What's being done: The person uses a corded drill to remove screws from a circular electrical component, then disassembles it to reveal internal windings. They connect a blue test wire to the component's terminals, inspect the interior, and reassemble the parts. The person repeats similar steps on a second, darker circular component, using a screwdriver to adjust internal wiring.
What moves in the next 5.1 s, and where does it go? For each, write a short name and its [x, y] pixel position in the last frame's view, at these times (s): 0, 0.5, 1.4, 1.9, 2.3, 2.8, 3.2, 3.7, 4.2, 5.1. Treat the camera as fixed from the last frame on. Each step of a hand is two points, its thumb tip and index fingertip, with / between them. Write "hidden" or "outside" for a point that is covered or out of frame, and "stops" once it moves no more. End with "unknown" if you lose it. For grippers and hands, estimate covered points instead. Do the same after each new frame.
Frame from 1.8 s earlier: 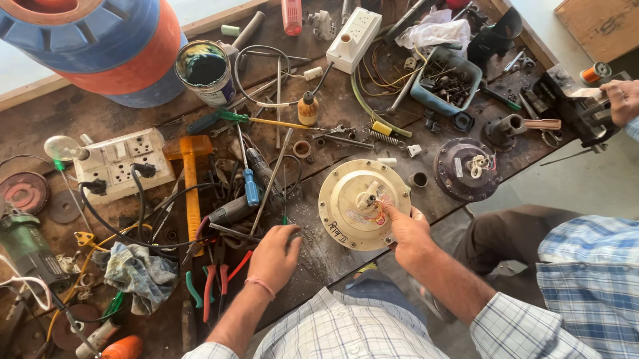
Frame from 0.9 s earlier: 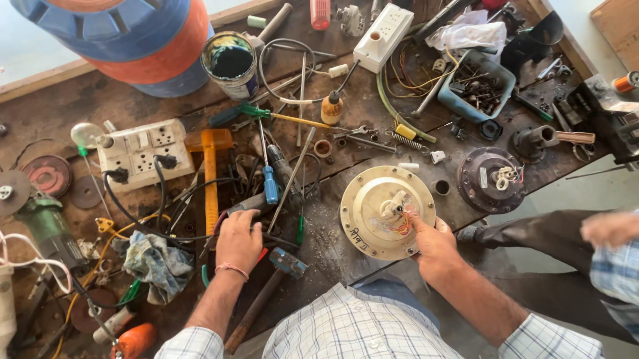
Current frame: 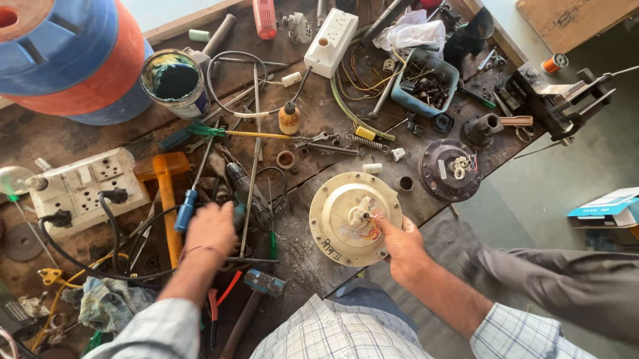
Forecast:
grey and teal drill: [246, 197] [240, 200] [169, 105] [211, 273] [231, 269] [229, 265] [226, 250] [210, 258] [216, 258] [228, 257]
blue-handled screwdriver: [189, 202] [204, 212] stops
left hand: [222, 222]/[222, 205] [234, 232]/[225, 209] [196, 168]/[158, 118] [270, 297]/[272, 266] [283, 290]/[293, 272] [280, 284]/[293, 264] [268, 260]/[283, 243] [249, 269]/[275, 253] [252, 269]/[277, 254] [271, 275]/[287, 265]
right hand: [376, 215]/[383, 212] [391, 213]/[383, 222] [358, 211]/[364, 207] [352, 213]/[356, 211] stops

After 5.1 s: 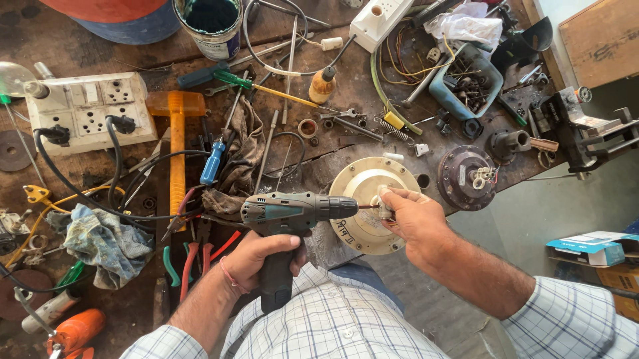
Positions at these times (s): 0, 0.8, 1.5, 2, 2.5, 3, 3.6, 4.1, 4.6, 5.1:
cream round fan motor: [374, 205] [376, 204] [375, 202] [373, 206] [373, 206] [373, 206] [375, 209] [369, 209] [368, 206] [359, 210]
grey and teal drill: [287, 214] [288, 212] [256, 214] [260, 191] [242, 213] [339, 211] [376, 182] [396, 157] [388, 150] [469, 208]
pale cylindrical capacitor with wires: [383, 202] [383, 197] [383, 196] [439, 205] [402, 188] stops
left hand: [294, 239]/[307, 231] [296, 241]/[303, 238] [267, 242]/[275, 229] [277, 223]/[281, 205] [270, 247]/[263, 214] [353, 244]/[351, 202] [391, 210]/[383, 183] [394, 186]/[373, 181] [387, 183]/[365, 178] [489, 239]/[478, 211]
right hand: [384, 191]/[386, 193] [377, 198]/[380, 194] [370, 208]/[380, 201] [435, 202]/[437, 202] [400, 234]/[392, 236] [394, 198]/[387, 198] [398, 198]/[392, 194] [393, 199]/[389, 194] [392, 198]/[388, 195] [405, 195]/[390, 202]

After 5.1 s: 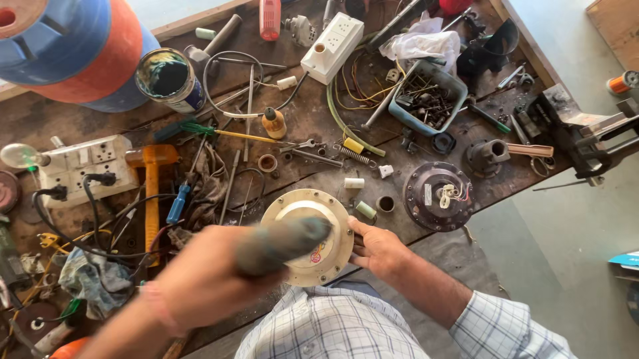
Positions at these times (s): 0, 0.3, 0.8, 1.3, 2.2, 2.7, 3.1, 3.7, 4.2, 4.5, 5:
cream round fan motor: [308, 237] [311, 240] [313, 241] [317, 239] [314, 236] [314, 237] [304, 234] [317, 228] stops
grey and teal drill: [282, 243] [317, 250] [330, 252] [349, 244] [244, 308] [248, 313] [294, 313] [274, 319] [254, 309] [209, 308] [223, 256]
left hand: [293, 275]/[306, 244] [321, 279]/[316, 266] [333, 280]/[329, 265] [340, 268]/[336, 259] [263, 342]/[273, 308] [250, 344]/[248, 325] [270, 350]/[268, 329] [260, 345]/[259, 323] [260, 334]/[260, 312] [225, 338]/[234, 288] [200, 270]/[202, 244]
right hand: [352, 219]/[343, 226] [358, 222]/[349, 230] [360, 222]/[351, 232] [353, 217]/[342, 227] [349, 229]/[344, 233] [351, 227]/[348, 236] [340, 207]/[338, 212] [357, 219]/[356, 227] [358, 219]/[354, 227] [360, 219]/[358, 226] [353, 222]/[356, 228]

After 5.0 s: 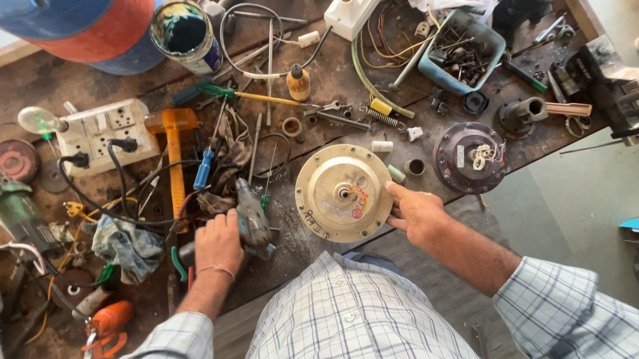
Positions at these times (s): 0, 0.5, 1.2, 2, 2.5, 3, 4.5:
grey and teal drill: [250, 224] [247, 211] stops
blue test wire with white plug: hidden hidden [578, 277] [578, 277] [516, 144] [340, 180] [239, 188]
left hand: [233, 237]/[233, 211] [324, 248]/[319, 240] [307, 158]/[308, 150] [422, 136]/[412, 126] [499, 87]/[485, 62] [301, 196]/[316, 162] [103, 114]/[100, 110]
right hand: [388, 186]/[388, 193] [384, 187]/[385, 190] [406, 211]/[401, 213] [421, 222]/[412, 222] [456, 214]/[446, 213] [534, 163]/[515, 158] unknown

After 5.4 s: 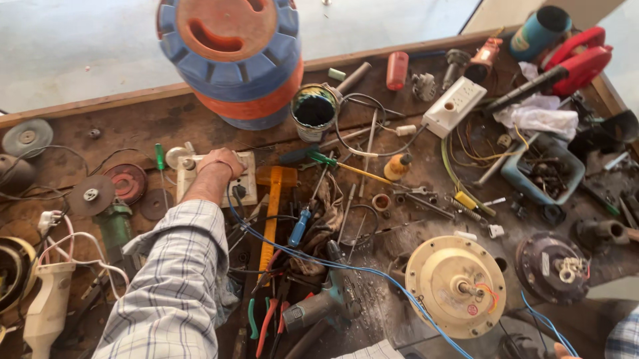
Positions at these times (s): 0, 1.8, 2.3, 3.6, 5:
blue test wire with white plug: [364, 270] outside [364, 356] [363, 351] [369, 341]
right hand: [577, 337]/[573, 335] [569, 344]/[567, 344] outside outside outside

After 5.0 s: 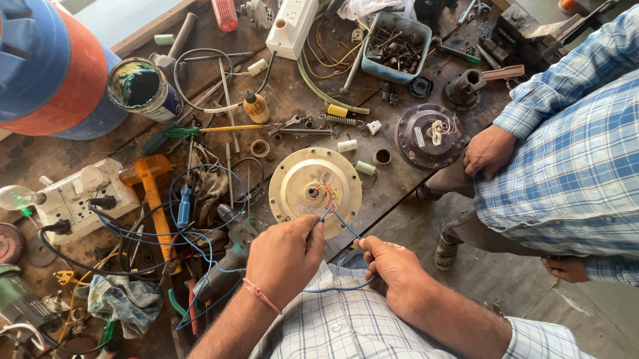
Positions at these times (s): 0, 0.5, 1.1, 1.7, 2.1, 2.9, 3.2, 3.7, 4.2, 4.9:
blue test wire with white plug: [228, 270] [226, 272] [226, 276] [227, 277] [226, 277] [212, 275] stops
left hand: [322, 227]/[317, 233] [322, 233]/[316, 240] [316, 235]/[310, 241] [311, 230]/[307, 229] [309, 228]/[306, 227] [294, 218]/[292, 219] stops
right hand: [360, 242]/[369, 252] [359, 242]/[368, 252] [360, 244]/[363, 250] [357, 243]/[363, 251] [355, 244]/[362, 251] [348, 245]/[351, 251] [342, 243]/[339, 246] stops

